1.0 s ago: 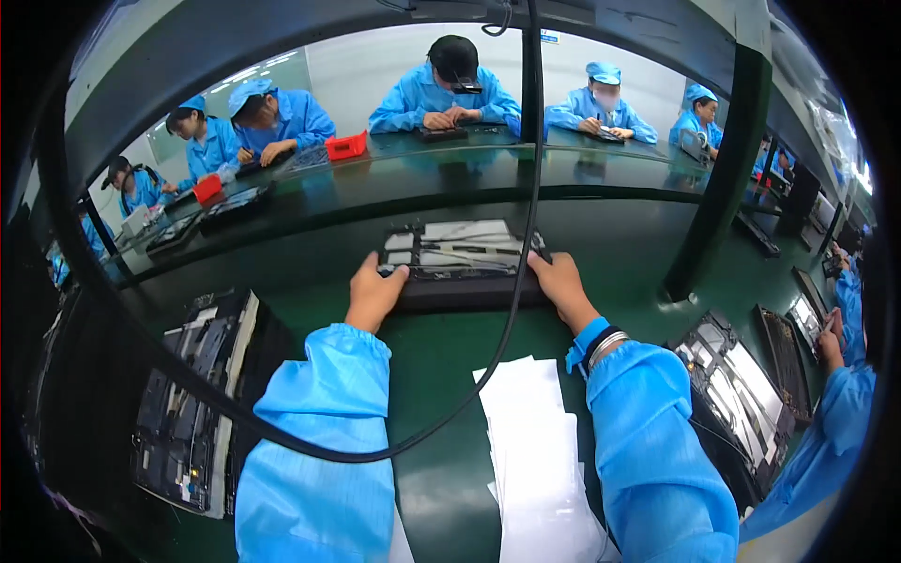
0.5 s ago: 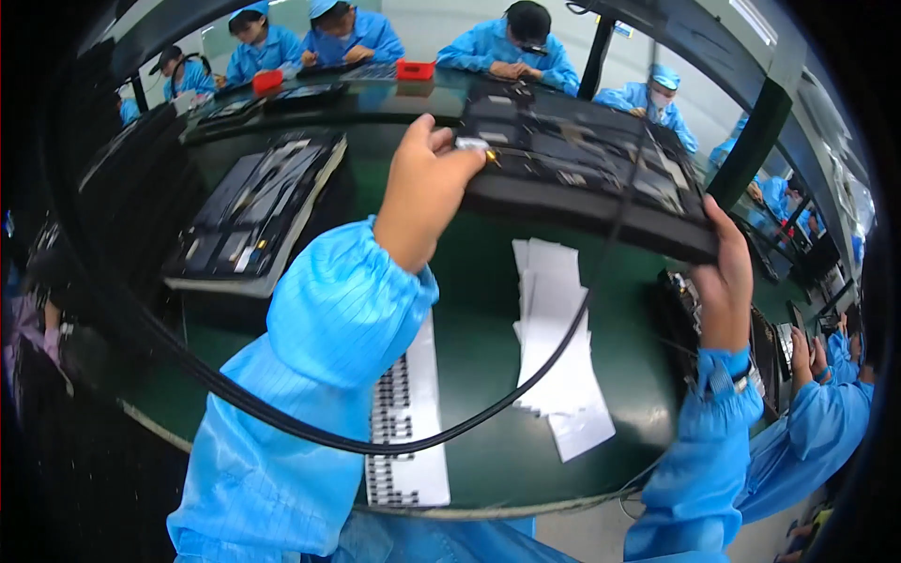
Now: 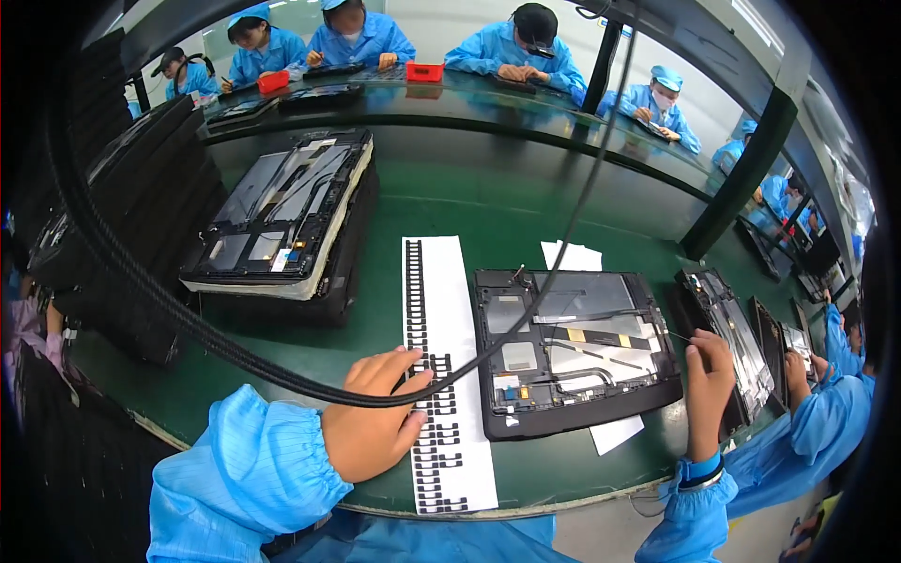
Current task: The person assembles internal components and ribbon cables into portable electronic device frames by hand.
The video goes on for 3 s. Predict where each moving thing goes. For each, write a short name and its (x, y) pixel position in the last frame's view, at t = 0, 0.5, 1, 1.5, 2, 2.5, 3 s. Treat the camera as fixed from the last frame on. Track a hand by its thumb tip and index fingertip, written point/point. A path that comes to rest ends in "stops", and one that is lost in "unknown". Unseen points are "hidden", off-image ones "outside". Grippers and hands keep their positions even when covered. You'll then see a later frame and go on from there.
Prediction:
left hand: (415, 418)/(427, 380) (426, 375)/(439, 340) (409, 367)/(429, 330) (522, 457)/(548, 439) (516, 456)/(550, 431) (533, 444)/(552, 433) (533, 441)/(549, 434)
right hand: (690, 351)/(692, 343) (464, 372)/(468, 369) (492, 427)/(499, 417) (597, 421)/(599, 418) (593, 418)/(597, 410) (593, 417)/(600, 411) (592, 427)/(600, 409)

